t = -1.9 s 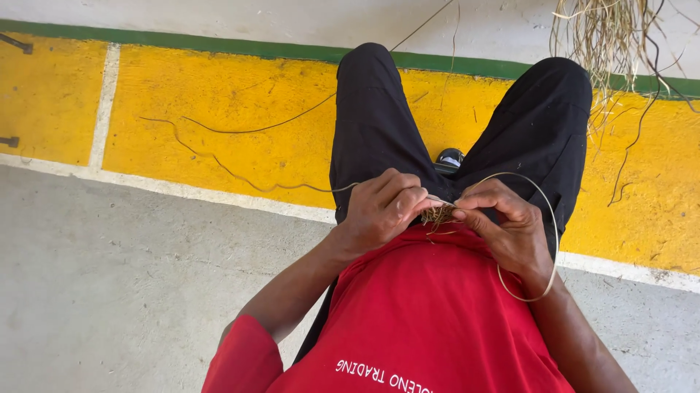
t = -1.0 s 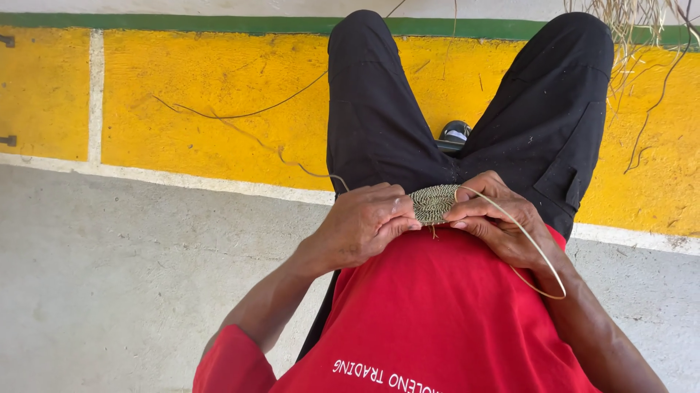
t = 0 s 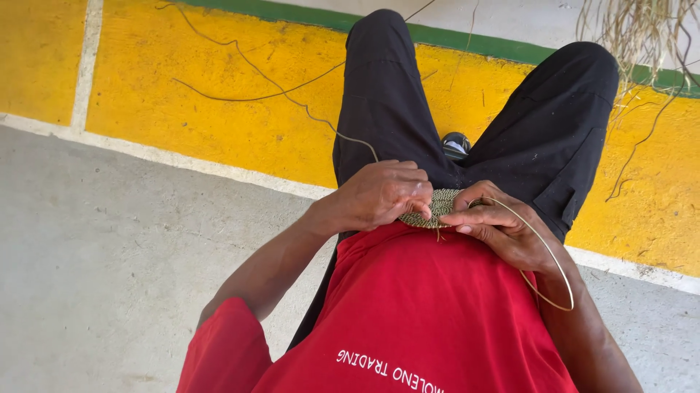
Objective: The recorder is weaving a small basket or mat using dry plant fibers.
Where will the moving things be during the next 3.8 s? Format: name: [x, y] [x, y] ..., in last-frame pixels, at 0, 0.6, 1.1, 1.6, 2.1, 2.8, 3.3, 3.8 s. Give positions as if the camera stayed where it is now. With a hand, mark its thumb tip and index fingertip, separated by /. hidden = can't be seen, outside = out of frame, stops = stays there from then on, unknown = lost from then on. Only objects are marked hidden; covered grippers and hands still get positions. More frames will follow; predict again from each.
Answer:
small round woven fiber mat: [435, 209] [453, 204] [471, 197] [460, 183] [455, 183] [452, 188] [468, 200] [464, 193]
pale fiber weaving strand: [547, 247] [543, 246] [534, 224] [554, 155] [580, 66] [581, 109] [493, 257] [495, 205]
left hand: [427, 216]/[418, 208] [442, 223]/[440, 204] [471, 177]/[473, 169] [469, 154]/[477, 148] [458, 158]/[471, 147] [447, 167]/[469, 151] [455, 187]/[475, 180] [457, 164]/[472, 161]
right hand: [462, 232]/[448, 219] [472, 222]/[474, 208] [498, 160]/[488, 159] unknown

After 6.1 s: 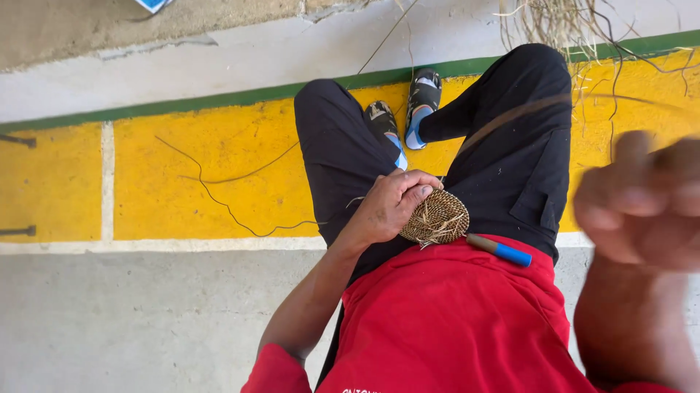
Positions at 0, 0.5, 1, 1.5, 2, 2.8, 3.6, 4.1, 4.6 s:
pale fiber weaving strand: [530, 107] [502, 98] [495, 120] [496, 226] [457, 126] [460, 173] [493, 104] [387, 99] [547, 127]
left hand: [430, 184]/[437, 183] [428, 186]/[435, 182] [431, 189]/[438, 180] [433, 201]/[446, 193] [433, 187]/[442, 182] [436, 191]/[435, 192] [434, 191]/[444, 188] [442, 193]/[449, 193] [443, 185]/[447, 185]
right hand: [642, 219]/[659, 204] [463, 199]/[461, 191] [447, 199]/[447, 194] [460, 206]/[454, 197] [481, 122]/[482, 134] [453, 149]/[480, 170] [462, 137]/[453, 141] [436, 115]/[460, 133] outside/[664, 92]

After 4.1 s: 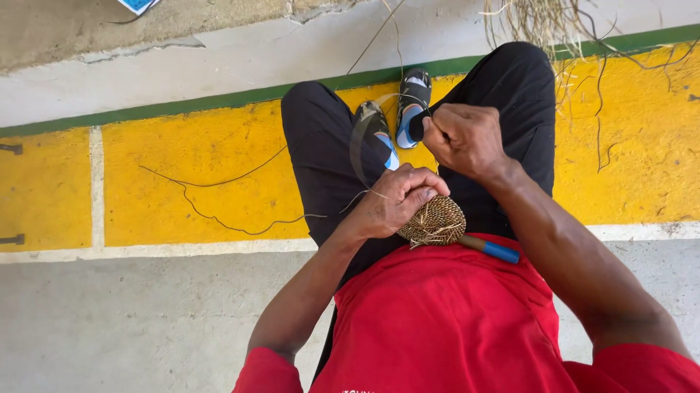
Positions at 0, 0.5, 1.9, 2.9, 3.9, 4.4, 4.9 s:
pale fiber weaving strand: [377, 102] [531, 121] [487, 127] [481, 188] [457, 108] [484, 138] [484, 98]
left hand: [435, 192]/[442, 191] [436, 185]/[440, 184] [431, 181]/[439, 175] [432, 193]/[442, 189] [437, 197]/[446, 194] [426, 186]/[434, 178] [428, 192]/[437, 186]
right hand: [426, 115]/[450, 132] [680, 106]/[641, 82] [440, 192]/[441, 186] [458, 167]/[449, 163] [455, 113]/[469, 131] [607, 48]/[579, 67] [464, 188]/[470, 177]

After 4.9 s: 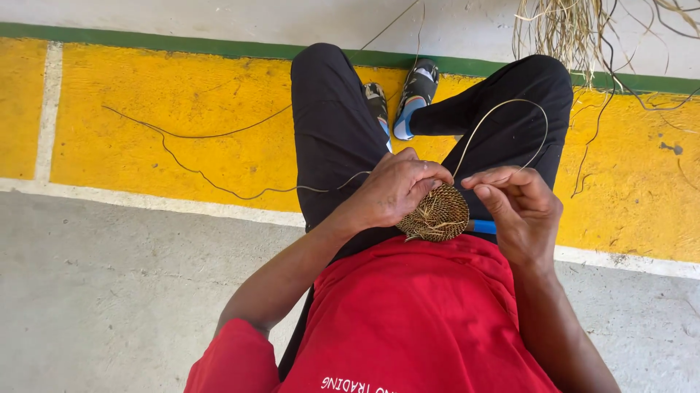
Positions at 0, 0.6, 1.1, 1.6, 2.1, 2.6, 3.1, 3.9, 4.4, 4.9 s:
small round woven fiber mat: [435, 214] [432, 216] [440, 220] [440, 218] [437, 219] [438, 220] [439, 211] [441, 224] [427, 226] [423, 223]
pale fiber weaving strand: [525, 102] [516, 143] [467, 268] [479, 202] [471, 168] [471, 123] [504, 126] [506, 245] [484, 214] [495, 225]
left hand: [439, 187]/[449, 182] [438, 187]/[451, 180] [439, 204]/[457, 195] [442, 195]/[454, 188] [443, 196]/[454, 191] [441, 197]/[454, 192] [430, 195]/[442, 182] [441, 248]/[443, 222] [409, 227]/[403, 224] [418, 242]/[403, 229]
right hand: [480, 189]/[490, 180] [449, 194]/[453, 187] [457, 192]/[453, 184] [463, 177]/[458, 172] [479, 160]/[470, 156] [479, 106]/[498, 132] [483, 220]/[487, 204] [459, 250]/[462, 231] [448, 251]/[448, 238] [448, 252]/[447, 240]

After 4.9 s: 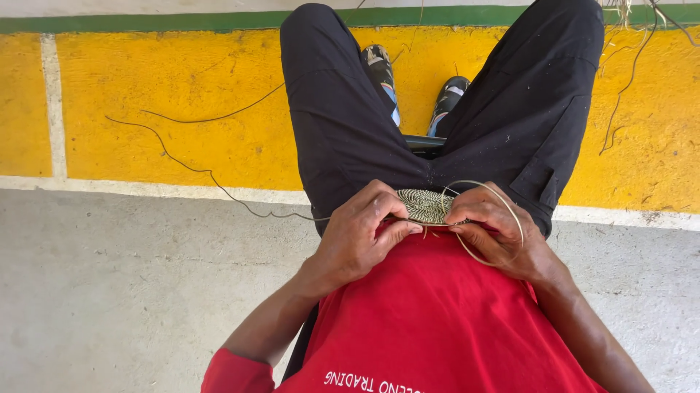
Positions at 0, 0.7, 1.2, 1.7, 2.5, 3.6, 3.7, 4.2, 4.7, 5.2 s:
small round woven fiber mat: [424, 206] [421, 206] [420, 203] [445, 209] [450, 195] [438, 184] [437, 185] [442, 193] [442, 206] [448, 202]
pale fiber weaving strand: [505, 203] [492, 179] [502, 163] [496, 155] [521, 132] [538, 112] [537, 115] [507, 247] [469, 246] [469, 235]
left hand: [418, 228]/[402, 216] [428, 225]/[400, 221] [435, 222]/[401, 227] [435, 218]/[441, 205] [428, 188]/[448, 180] [431, 167]/[454, 157] [430, 167]/[455, 157] [426, 181]/[455, 176] [428, 199]/[460, 199] [435, 195]/[458, 191]
right hand: [454, 234]/[453, 222] [455, 226]/[449, 217] [458, 224]/[451, 213] [461, 217]/[474, 188] [497, 157]/[487, 171] [462, 181]/[468, 179] [460, 180]/[465, 176] [470, 189]/[465, 178] [454, 169]/[449, 169] [456, 161]/[455, 164]

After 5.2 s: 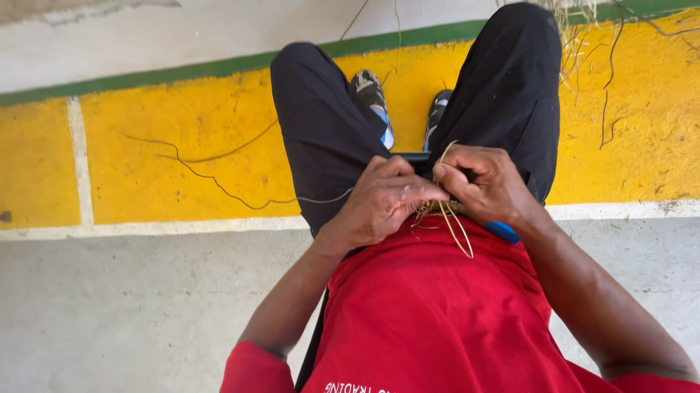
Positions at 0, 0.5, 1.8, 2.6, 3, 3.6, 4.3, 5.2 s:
small round woven fiber mat: [436, 207] [437, 206] [426, 197] [429, 196] [431, 198] [440, 208] [435, 200] [434, 200]
pale fiber weaving strand: [462, 238] [542, 118] [512, 137] [500, 209] [462, 190] [457, 259] [466, 216] [414, 81]
left hand: [424, 202]/[444, 196] [427, 199]/[449, 196] [416, 185]/[438, 172] [418, 183]/[436, 169] [418, 187]/[433, 180] [425, 205]/[449, 196] [426, 190]/[444, 181] [430, 187]/[440, 183]
right hand: [440, 168]/[440, 172] [688, 38]/[641, 92] [444, 191]/[447, 186] [448, 188]/[445, 168] [437, 143]/[474, 169] [445, 193]/[435, 186] [441, 154]/[450, 164] [427, 88]/[452, 107]

